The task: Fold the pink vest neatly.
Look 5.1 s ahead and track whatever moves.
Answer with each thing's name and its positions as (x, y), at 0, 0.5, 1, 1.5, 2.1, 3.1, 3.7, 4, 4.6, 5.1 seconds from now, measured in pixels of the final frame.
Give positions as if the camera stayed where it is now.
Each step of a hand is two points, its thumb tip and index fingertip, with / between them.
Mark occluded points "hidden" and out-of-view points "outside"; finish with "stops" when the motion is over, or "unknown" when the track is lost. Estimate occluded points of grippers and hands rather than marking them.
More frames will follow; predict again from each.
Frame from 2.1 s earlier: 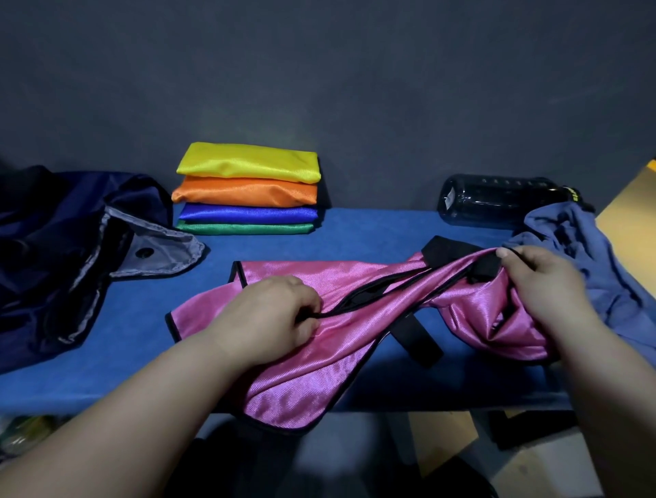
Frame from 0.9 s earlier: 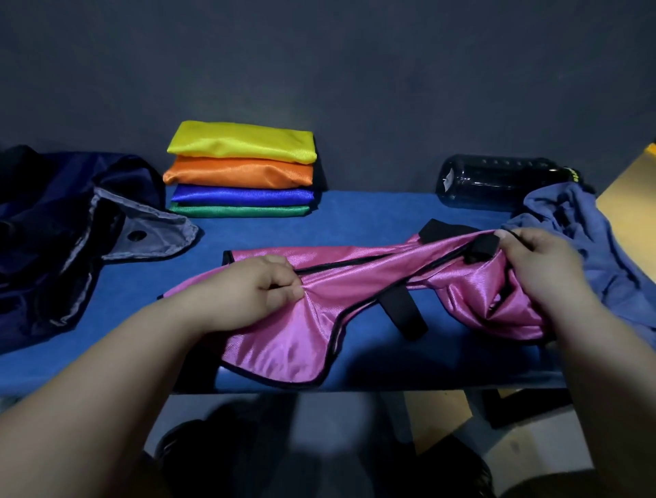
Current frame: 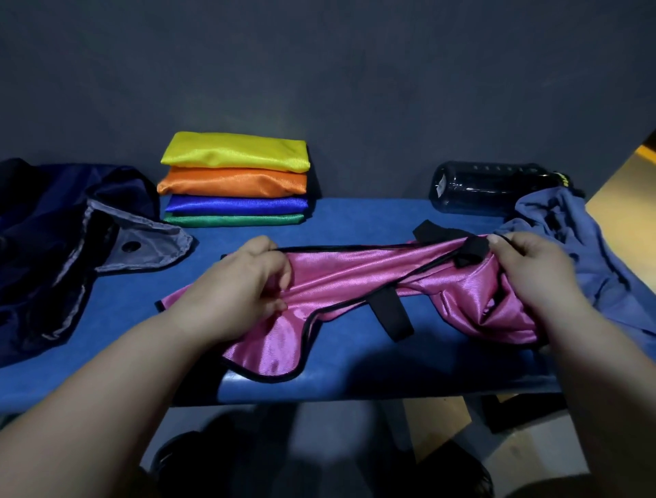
pink vest with black trim: (367, 275) (367, 284) (349, 276) (347, 278) (361, 280) (367, 285) (356, 287) (349, 285) (316, 294) (323, 308)
left hand: (287, 304)/(286, 289) (332, 344)/(296, 318) (261, 255)/(276, 242) (290, 300)/(275, 298) (274, 272)/(270, 294) (288, 312)/(268, 301) (252, 324)/(256, 304) (264, 279)/(243, 292) (63, 168)/(75, 172) (190, 234)/(198, 235)
right hand: (488, 235)/(482, 249) (489, 235)/(483, 247) (486, 233)/(480, 247) (483, 235)/(478, 248) (491, 235)/(486, 247) (478, 242)/(474, 256) (480, 239)/(477, 253) (481, 239)/(477, 253) (526, 215)/(512, 239) (417, 237)/(432, 239)

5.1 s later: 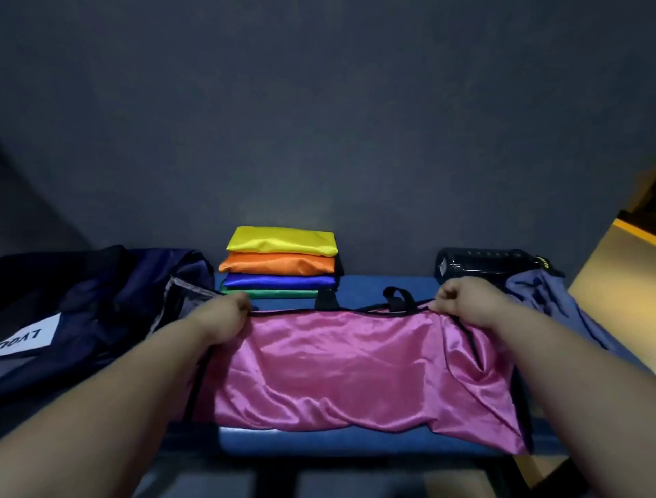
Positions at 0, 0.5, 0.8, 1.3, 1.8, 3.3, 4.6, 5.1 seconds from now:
pink vest with black trim: (351, 370) (377, 370) (393, 366) (411, 370) (373, 370) (354, 377) (352, 382) (354, 372)
left hand: (245, 304)/(249, 305) (370, 363)/(361, 336) (376, 380)/(373, 329) (418, 370)/(410, 330) (326, 303)/(319, 293) (301, 349)/(302, 316) (300, 343)/(292, 322) (287, 309)/(275, 301)
right hand: (427, 308)/(439, 311) (522, 289)/(506, 274) (566, 278)/(562, 265) (516, 305)/(519, 304) (421, 310)/(422, 298) (330, 297)/(346, 329) (317, 319)/(331, 316) (322, 275)/(327, 270)

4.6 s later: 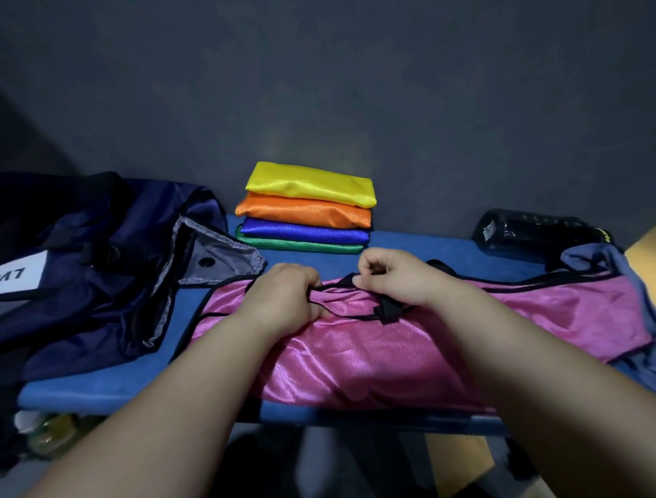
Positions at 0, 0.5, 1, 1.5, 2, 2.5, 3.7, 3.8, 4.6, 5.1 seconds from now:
pink vest with black trim: (390, 354) (390, 341) (386, 340) (384, 332) (388, 331) (385, 333) (402, 318) (407, 317) (413, 318) (382, 297)
left hand: (331, 306)/(320, 281) (317, 266)/(301, 255) (318, 289)/(324, 284) (343, 312)/(329, 267) (347, 307)/(329, 255) (372, 303)/(368, 257) (545, 358)/(529, 307) (563, 370)/(532, 314) (557, 371)/(533, 316) (478, 256)/(435, 265)
right hand: (351, 281)/(370, 280) (357, 229)/(363, 224) (392, 288)/(405, 296) (399, 302)/(390, 268) (418, 303)/(416, 270) (405, 303)/(409, 263) (612, 314)/(638, 335) (602, 314)/(635, 333) (633, 281)/(641, 283) (483, 321)/(479, 270)

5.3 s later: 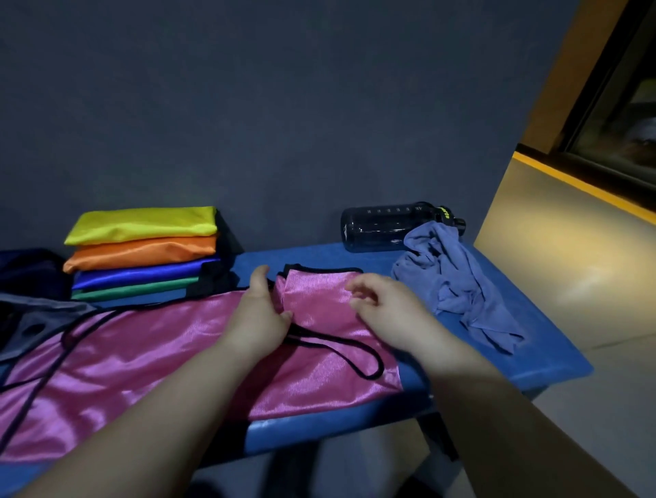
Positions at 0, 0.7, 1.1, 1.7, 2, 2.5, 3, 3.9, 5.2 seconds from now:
pink vest with black trim: (184, 344) (175, 358) (193, 350) (190, 356) (232, 349) (248, 342) (198, 378) (207, 376) (307, 331)
left hand: (288, 312)/(266, 265) (274, 304)/(274, 285) (319, 332)/(314, 297) (309, 346)/(301, 307) (332, 351)/(327, 312) (336, 331)/(334, 304) (154, 290)/(194, 313) (194, 379)/(189, 367) (278, 384)/(287, 319)
right hand: (348, 298)/(342, 283) (343, 357)/(332, 324) (336, 377)/(342, 326) (351, 315)/(370, 330) (386, 302)/(409, 311) (382, 283)/(373, 282) (178, 324)/(174, 310) (240, 295)/(218, 283) (351, 347)/(359, 304)

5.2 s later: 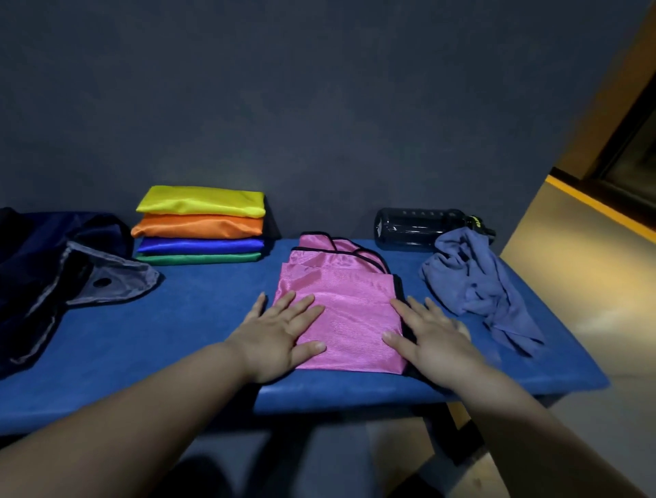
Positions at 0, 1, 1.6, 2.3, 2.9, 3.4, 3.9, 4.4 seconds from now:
pink vest with black trim: (343, 311) (347, 313) (348, 313) (337, 307) (345, 283) (316, 307) stops
left hand: (322, 348)/(324, 300) (324, 349)/(324, 301) (323, 349)/(324, 303) (271, 309)/(296, 287) (280, 291)/(287, 293) (264, 292)/(251, 292) (260, 314)/(244, 284) (250, 321)/(247, 295)
right hand: (382, 331)/(391, 295) (402, 364)/(417, 326) (410, 378)/(427, 368) (406, 351)/(391, 335) (410, 253)/(421, 278) (374, 241)/(386, 234) (336, 349)/(371, 325) (359, 342)/(369, 317)

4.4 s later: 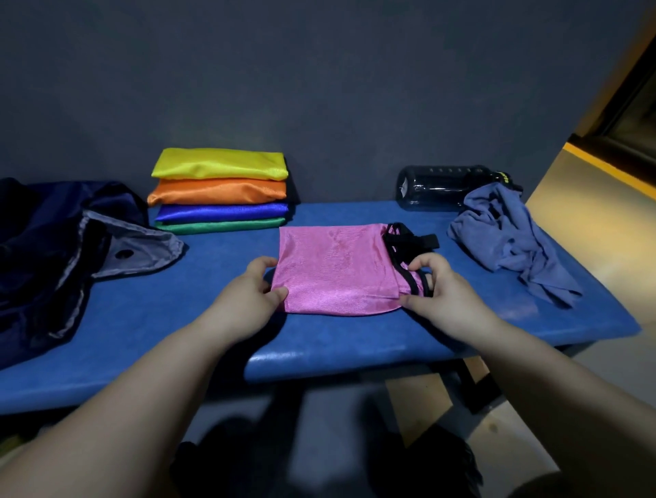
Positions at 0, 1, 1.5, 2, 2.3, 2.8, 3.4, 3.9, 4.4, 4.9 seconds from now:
pink vest with black trim: (348, 269) (340, 271) (342, 274) (344, 276) (344, 275) (341, 290) (339, 293) (344, 301) (362, 220) (353, 254)
left hand: (287, 285)/(279, 260) (285, 318)/(287, 261) (330, 267)/(320, 238) (335, 289)/(321, 253) (343, 303)/(327, 255) (298, 250)/(305, 229) (327, 308)/(315, 251) (306, 269)/(284, 266) (329, 177)/(316, 173) (309, 274)/(312, 243)
right hand: (399, 301)/(409, 275) (396, 300)/(399, 257) (360, 256)/(349, 244) (367, 260)/(387, 234) (356, 251)/(356, 227) (370, 268)/(388, 268) (355, 324)/(368, 271) (368, 273)/(390, 258) (393, 191)/(396, 176) (384, 257)/(393, 258)

